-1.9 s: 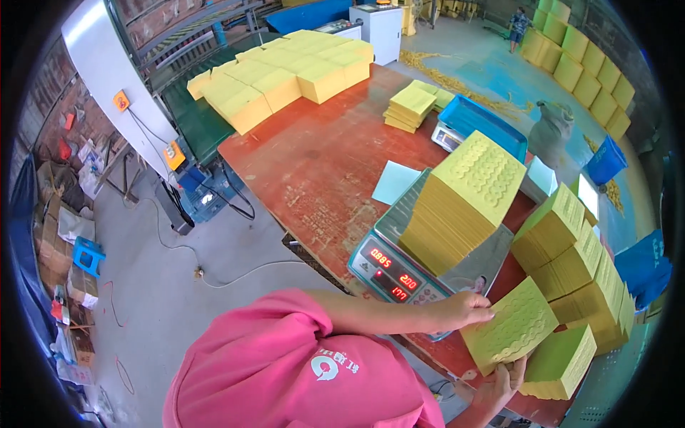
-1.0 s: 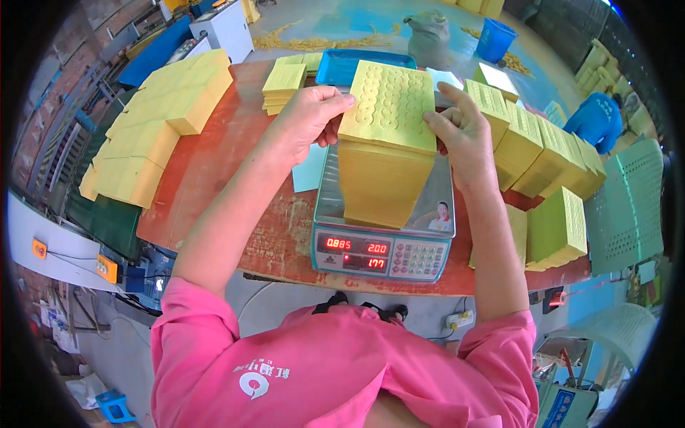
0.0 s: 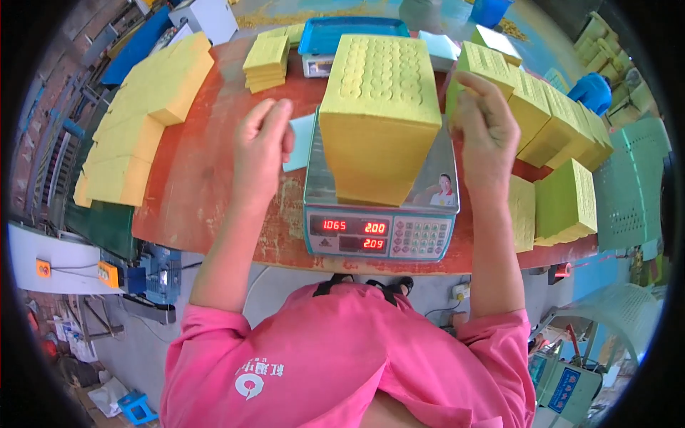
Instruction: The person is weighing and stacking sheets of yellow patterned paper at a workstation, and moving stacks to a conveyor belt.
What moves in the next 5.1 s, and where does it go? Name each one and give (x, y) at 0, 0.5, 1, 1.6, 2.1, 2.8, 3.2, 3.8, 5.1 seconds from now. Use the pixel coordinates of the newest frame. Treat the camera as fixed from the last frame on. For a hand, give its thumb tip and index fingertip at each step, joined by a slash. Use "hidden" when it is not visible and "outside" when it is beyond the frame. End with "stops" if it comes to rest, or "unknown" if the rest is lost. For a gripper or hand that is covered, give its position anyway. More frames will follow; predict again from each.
tall stack of yellow paper: (380, 126) (380, 126) (380, 126) (380, 126) (380, 126) (349, 144) (355, 134) (404, 172) (595, 181)
left hand: (290, 105)/(287, 133) (245, 173)/(250, 197) (244, 174)/(255, 196) (278, 58)/(313, 48) (335, 38)/(357, 48) (329, 99)/(342, 112) (317, 86)/(329, 100) (338, 114)/(356, 122) (607, 165)/(600, 168)
right hand: (456, 99)/(452, 82) (475, 149)/(466, 134) (475, 149)/(465, 133) (447, 153)/(465, 99) (465, 96)/(453, 78) (422, 147)/(407, 139) (399, 230)/(381, 220) (436, 231)/(416, 219) (588, 209)/(581, 201)

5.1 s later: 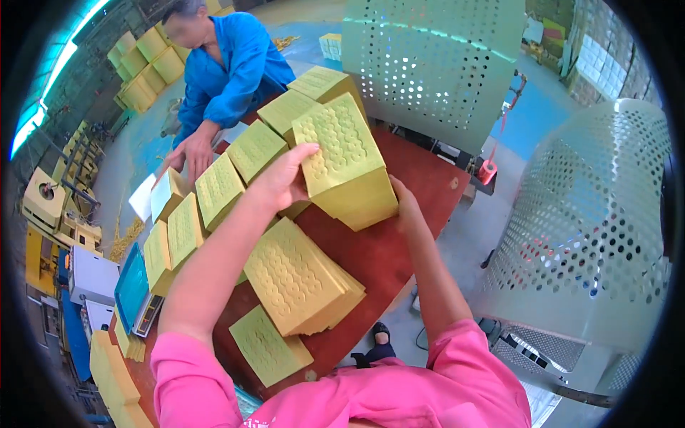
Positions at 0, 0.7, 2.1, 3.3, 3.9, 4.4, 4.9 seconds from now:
tall stack of yellow paper: (345, 163) (376, 138) (366, 132) stops
stack of yellow patterned paper: hidden hidden hidden (103, 383) (115, 358) (145, 387) (157, 423)
stack of yellow patterned paper: hidden hidden hidden (121, 397) (130, 390) (164, 424) outside
left hand: (316, 146)/(328, 149) (361, 128)/(364, 142) (176, 417)/(182, 405) (123, 400)/(119, 398) (123, 382)/(114, 376) (164, 423)/(150, 413) outside
right hand: (391, 175)/(377, 177) (376, 212)/(380, 197) (218, 402)/(209, 404) (117, 393)/(111, 386) (106, 352)/(109, 345) (137, 381)/(137, 374) (155, 418)/(143, 410)

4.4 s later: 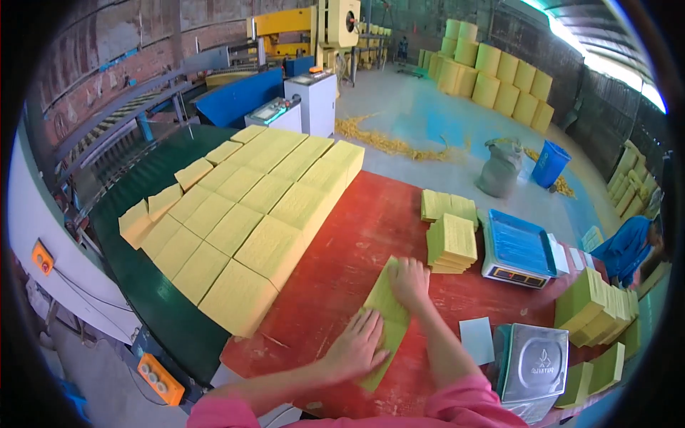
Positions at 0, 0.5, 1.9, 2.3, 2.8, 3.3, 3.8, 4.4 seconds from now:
stack of yellow patterned paper: (396, 287) (420, 357) (562, 354) (553, 355) stops
stack of yellow patterned paper: (375, 348) (393, 416) (439, 369) (439, 369) (413, 353) (424, 425) outside outside
left hand: (387, 352)/(378, 319) (399, 418)/(396, 388) (553, 359)/(549, 348) (507, 383)/(507, 379) (431, 360)/(409, 322) outside/(417, 416) outside outside
right hand: (391, 267)/(401, 264) (429, 350)/(441, 330) (582, 374)/(586, 354) (554, 374)/(565, 354) (523, 418)/(536, 401) (443, 423)/(448, 402) outside/(453, 419) outside/(466, 424)

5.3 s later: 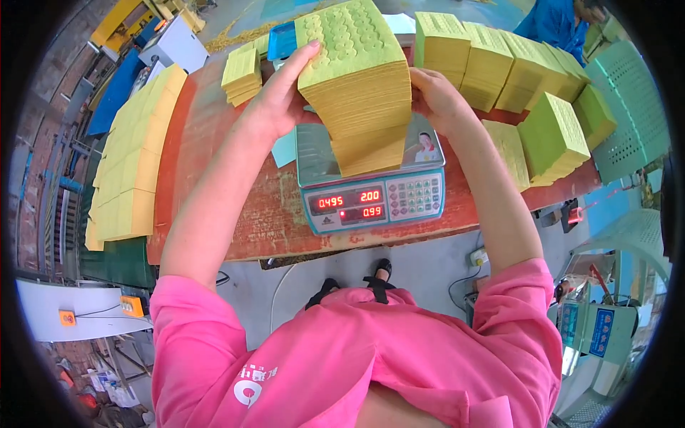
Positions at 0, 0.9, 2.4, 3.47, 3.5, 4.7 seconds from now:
thin bunch of yellow patterned sheets: hidden hidden hidden (363, 33) (363, 33) (465, 125)
left hand: (317, 42)/(334, 56) (306, 46)/(323, 61) (262, 185)/(281, 181) (357, 79)/(354, 54) (357, 78)/(353, 55) (446, 202)/(453, 161)
right hand: (401, 67)/(385, 74) (400, 75)/(385, 80) (458, 207)/(445, 196) (468, 189)/(456, 186) (469, 189)/(456, 187) (476, 164)/(464, 134)

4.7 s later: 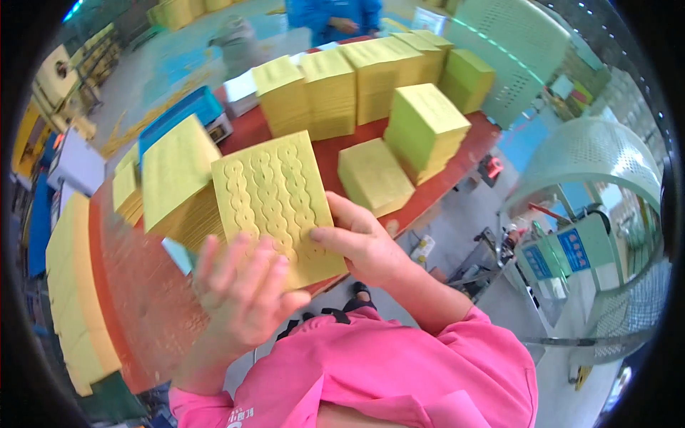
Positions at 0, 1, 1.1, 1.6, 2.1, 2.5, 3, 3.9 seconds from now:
stack of yellow patterned paper: (201, 223) (201, 223) (201, 223) (201, 223) (201, 223) (201, 223) (267, 266) (277, 277)
stack of yellow patterned paper: (177, 177) (177, 177) (177, 177) (177, 177) (177, 177) (177, 177) (225, 217) (214, 237)
thin bunch of yellow patterned sheets: (278, 212) (437, 104) stops
left hand: (293, 289)/(275, 257) (417, 111)/(415, 121) (417, 113)/(415, 124) (450, 184)/(440, 190) (243, 307)/(250, 315) (131, 206)/(162, 187) (184, 214)/(214, 202) (181, 235)/(219, 226)
right hand: (318, 232)/(301, 201) (449, 109)/(447, 101) (448, 112)/(447, 102) (477, 105)/(475, 93) (368, 168)/(355, 161) (241, 158)/(236, 151) (286, 196)/(275, 192) (308, 252)/(293, 247)

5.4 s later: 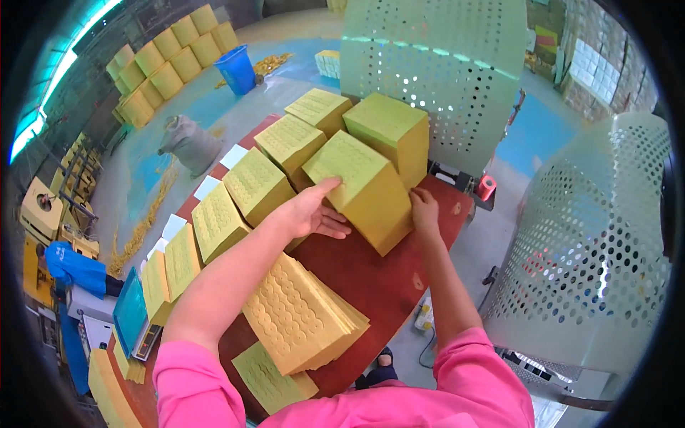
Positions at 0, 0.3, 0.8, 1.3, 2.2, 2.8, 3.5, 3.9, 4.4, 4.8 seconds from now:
stack of yellow patterned paper: (385, 219) (387, 221) (376, 208) (269, 301) hidden hidden hidden hidden hidden hidden
stack of yellow patterned paper: (353, 177) (366, 176) (355, 165) (253, 260) hidden hidden hidden hidden hidden hidden
left hand: (341, 181)/(349, 198) (358, 179)/(361, 198) (348, 163)/(349, 182) (324, 391)/(330, 345) unknown
right hand: (409, 196)/(407, 193) (405, 237)/(411, 232) (391, 219)/(397, 214) (387, 270)/(387, 255) outside unknown

